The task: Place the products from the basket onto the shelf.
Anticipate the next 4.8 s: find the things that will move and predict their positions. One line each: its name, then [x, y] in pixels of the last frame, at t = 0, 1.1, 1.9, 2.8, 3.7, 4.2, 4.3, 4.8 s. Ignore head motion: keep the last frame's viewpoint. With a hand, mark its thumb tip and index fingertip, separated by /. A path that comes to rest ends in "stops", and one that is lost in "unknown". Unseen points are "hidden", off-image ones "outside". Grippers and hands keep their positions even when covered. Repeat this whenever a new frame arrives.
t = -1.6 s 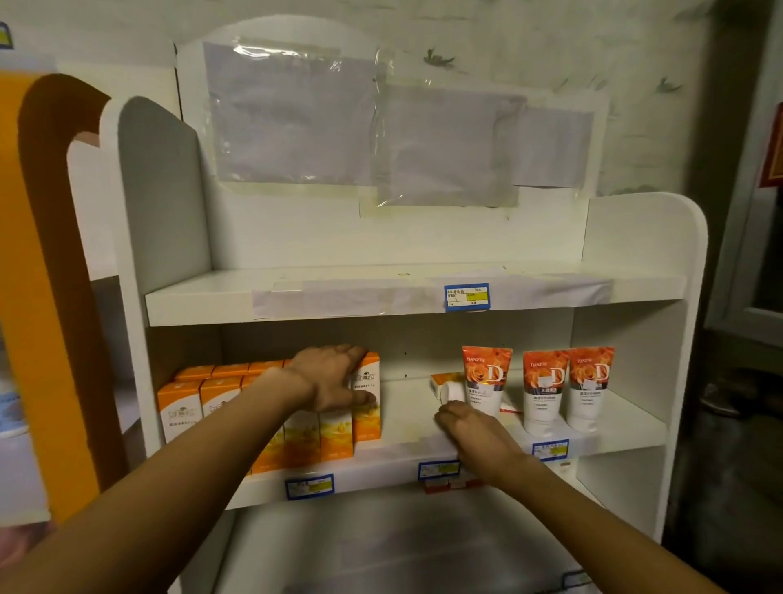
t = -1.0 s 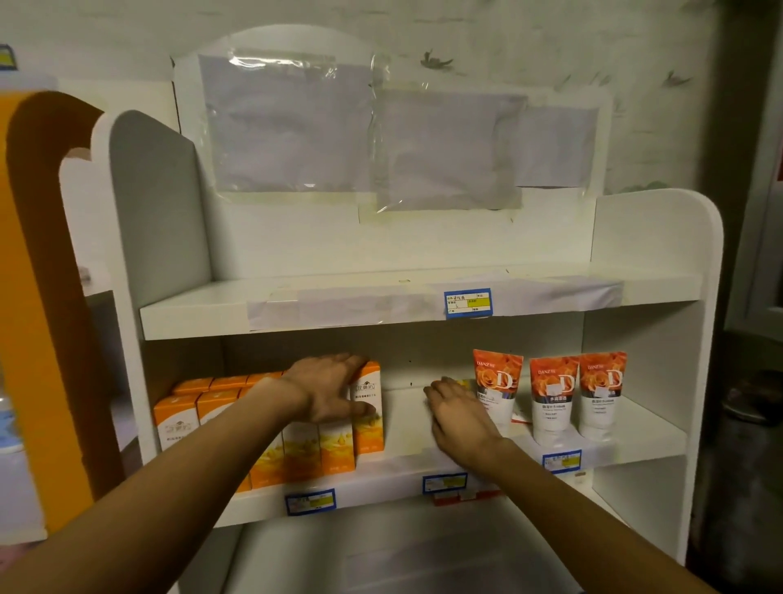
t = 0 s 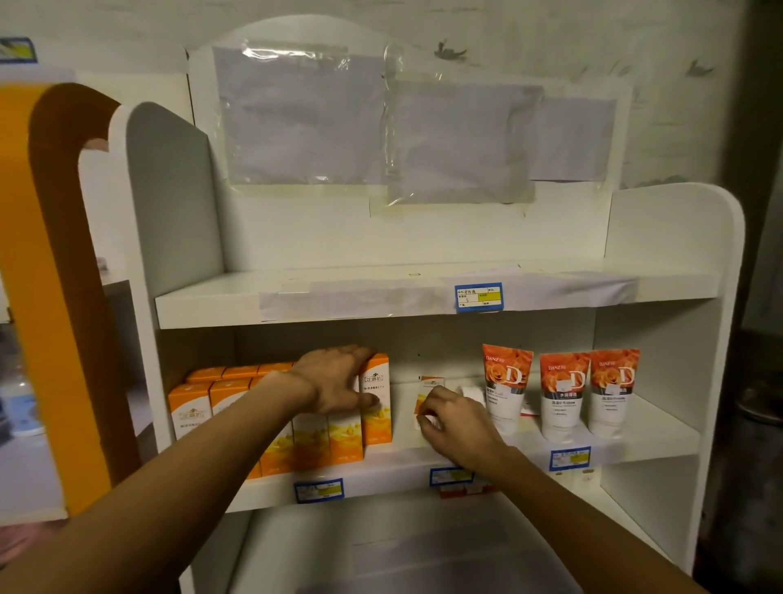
orange and white carton: [431, 400] [414, 396] [389, 408] [378, 408] stops
left hand: [381, 399]/[377, 350] [368, 382]/[353, 344] [366, 384]/[350, 350] [369, 400]/[363, 357] [370, 405]/[363, 363] [398, 382]/[379, 329] [413, 378]/[398, 329] [471, 424]/[457, 380]
right hand: [419, 413]/[416, 409] [421, 402]/[426, 409] [389, 437]/[387, 404] [364, 454]/[365, 402] [361, 458]/[366, 404] [442, 421]/[440, 381] [463, 422]/[459, 390] [503, 425]/[527, 396]

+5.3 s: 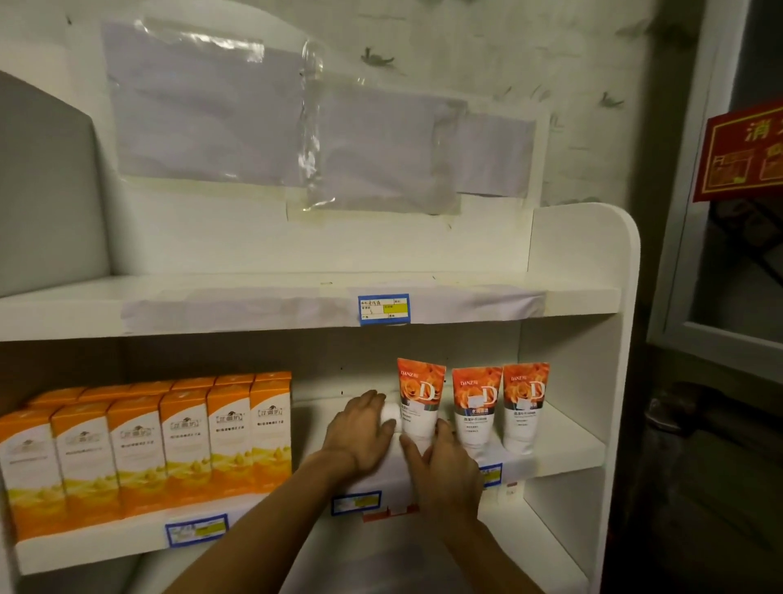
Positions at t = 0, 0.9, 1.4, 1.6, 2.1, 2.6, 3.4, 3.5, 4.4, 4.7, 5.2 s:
orange and white rose tube: [389, 413] [376, 400] [379, 403] [381, 406] [374, 419] stops
left hand: [395, 415]/[384, 386] [369, 416]/[354, 409] [383, 415]/[382, 421] [391, 427]/[386, 423] [394, 432]/[381, 415] [372, 437]/[378, 420] [385, 436]/[377, 422] [385, 437]/[378, 421] [403, 438]/[369, 414] [396, 436]/[384, 423] [395, 434]/[382, 421]
right hand: [404, 431]/[436, 415] [411, 431]/[435, 422] [409, 432]/[435, 421] [409, 433]/[434, 421] [412, 432]/[435, 419] [413, 438]/[423, 422] [418, 443]/[420, 428] [417, 442]/[421, 427] [454, 445]/[492, 420] [456, 439]/[485, 423] [462, 444]/[494, 427]

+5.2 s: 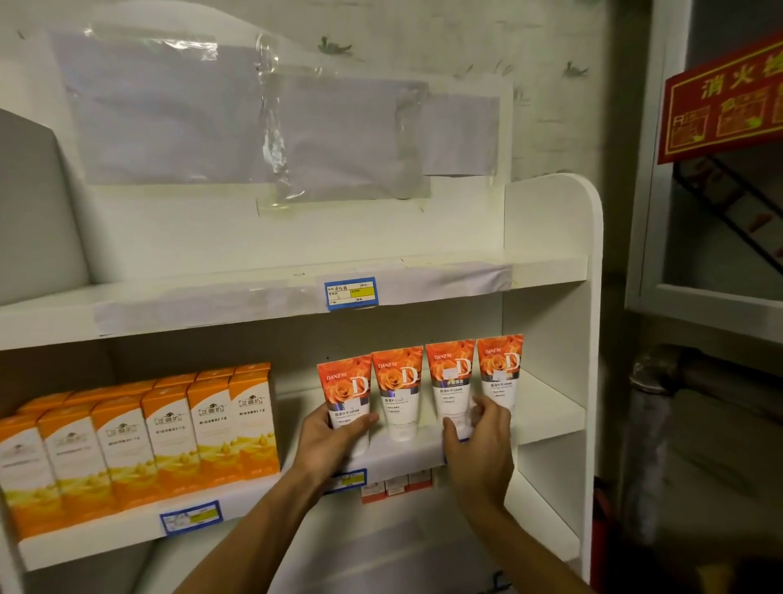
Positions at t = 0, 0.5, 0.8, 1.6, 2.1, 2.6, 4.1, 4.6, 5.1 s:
right hand: [442, 420]/[472, 401] [384, 422]/[417, 400] [388, 426]/[413, 400] [433, 407]/[467, 386] [441, 413]/[469, 396] [389, 430]/[423, 403] [476, 396]/[500, 383] [478, 402]/[504, 383] [469, 411]/[510, 378]

